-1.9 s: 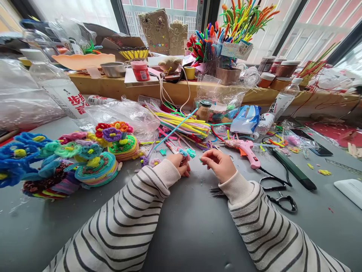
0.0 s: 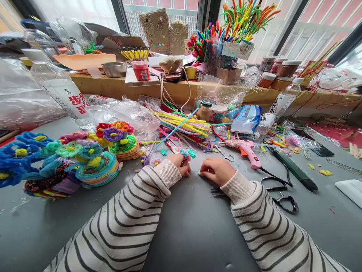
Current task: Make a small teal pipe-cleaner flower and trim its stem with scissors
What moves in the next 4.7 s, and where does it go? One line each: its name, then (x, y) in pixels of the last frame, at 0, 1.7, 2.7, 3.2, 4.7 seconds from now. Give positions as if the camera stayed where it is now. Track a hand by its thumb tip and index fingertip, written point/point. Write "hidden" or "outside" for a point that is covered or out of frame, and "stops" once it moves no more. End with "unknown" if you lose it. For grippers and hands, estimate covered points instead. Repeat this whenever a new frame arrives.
teal pipe-cleaner flower with stem: (191, 153) hidden (177, 137) stops
small teal pipe-cleaner scraps: (199, 175) (195, 156) hidden hidden hidden
right hand: (201, 172)/(201, 172) (202, 157)/(199, 156) (202, 157)/(199, 153) (200, 158)/(201, 161) (202, 154)/(197, 155)

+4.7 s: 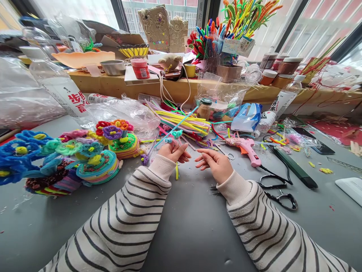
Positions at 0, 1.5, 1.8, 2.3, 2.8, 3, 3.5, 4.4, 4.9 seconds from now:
teal pipe-cleaner flower with stem: (177, 134) (180, 135) (197, 146) (196, 146) (183, 136) (179, 134) (199, 152) (189, 137) (191, 139)
small teal pipe-cleaner scraps: hidden (203, 156) (198, 159) hidden hidden hidden hidden (196, 158) (196, 163)
left hand: (191, 144)/(189, 156) (194, 149)/(187, 156) (201, 164)/(190, 161) (195, 159)/(186, 161) (193, 153)/(180, 156) (193, 151)/(186, 154) (190, 166)/(187, 166) (199, 160)/(189, 160) (198, 160)/(190, 161)
right hand: (202, 153)/(197, 153) (212, 147)/(201, 148) (216, 143)/(195, 148) (220, 141)/(194, 149) (213, 143)/(199, 148) (207, 157)/(207, 156) (208, 172)/(207, 174) (200, 159)/(200, 159) (198, 161)/(194, 160)

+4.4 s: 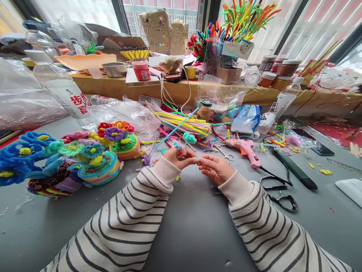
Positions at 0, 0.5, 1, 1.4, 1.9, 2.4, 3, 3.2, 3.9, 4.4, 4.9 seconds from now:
teal pipe-cleaner flower with stem: (189, 138) (192, 140) (194, 140) (196, 140) (201, 148) (195, 148) (199, 146) (196, 141) (200, 146) (196, 148) (197, 142)
right hand: (200, 160)/(200, 160) (198, 162)/(195, 162) (200, 158)/(200, 158) (202, 158)/(200, 158) (199, 162)/(193, 156) (200, 162)/(194, 160) (200, 163)/(192, 157) (201, 163)/(194, 160) (200, 160)/(192, 156) (200, 162)/(193, 158) (200, 160)/(192, 152)

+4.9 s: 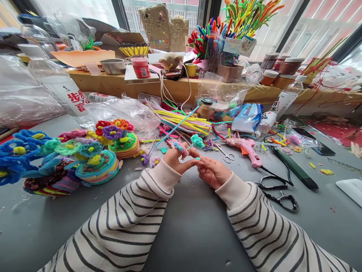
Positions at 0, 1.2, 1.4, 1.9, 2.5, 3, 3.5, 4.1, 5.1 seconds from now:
teal pipe-cleaner flower with stem: (197, 141) (199, 144) (199, 146) (200, 150) (196, 151) (200, 157) (202, 157) (193, 162) (191, 150)
small teal pipe-cleaner scraps: (198, 159) (199, 159) (199, 160) (200, 161) hidden hidden hidden (194, 175) (190, 173)
left hand: (202, 163)/(194, 161) (202, 164)/(198, 159) (202, 164)/(198, 157) (201, 164)/(195, 159) (187, 172)/(187, 168) (184, 171)/(185, 172) (189, 174)/(189, 173) (174, 177)/(176, 178) (184, 167)/(183, 171)
right hand: (200, 160)/(192, 152) (201, 157)/(196, 155) (201, 158)/(194, 154) (200, 160)/(194, 157) (199, 174)/(198, 172) (199, 177)/(197, 177) (208, 178)/(205, 178) (196, 176)/(193, 173) (190, 181)/(189, 170)

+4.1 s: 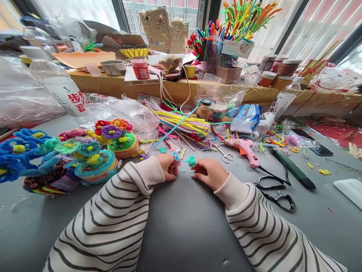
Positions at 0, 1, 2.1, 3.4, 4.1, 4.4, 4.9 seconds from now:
teal pipe-cleaner flower with stem: (191, 162) (190, 150) (193, 148) (194, 151) (192, 141) (198, 149) (209, 147)
small teal pipe-cleaner scraps: (192, 175) (188, 173) (179, 161) stops
left hand: (173, 177)/(174, 178) (182, 167)/(181, 171) (192, 171)/(189, 172) (190, 168)/(185, 173) (192, 150)/(186, 163) (195, 158)/(193, 163) (197, 163)/(195, 165)
right hand: (194, 176)/(192, 173) (189, 180)/(187, 170) (202, 165)/(194, 166) unknown

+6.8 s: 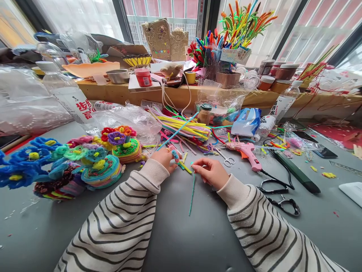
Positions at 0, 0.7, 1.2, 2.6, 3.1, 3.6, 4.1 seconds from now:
teal pipe-cleaner flower with stem: (193, 181) (194, 194) stops
small teal pipe-cleaner scraps: (181, 165) (181, 165) (183, 171) (183, 174) (182, 175) (183, 178) (184, 179)
left hand: (177, 166)/(177, 163) (166, 155)/(164, 157) (169, 159)/(171, 158) (180, 176)/(183, 166) (176, 165)/(179, 164) (178, 161)/(185, 160) unknown
right hand: (193, 167)/(193, 169) (191, 169)/(193, 169) (187, 172)/(186, 171) (186, 169)/(185, 170) (186, 175)/(185, 174) (185, 182)/(182, 175) (188, 178)/(187, 178)

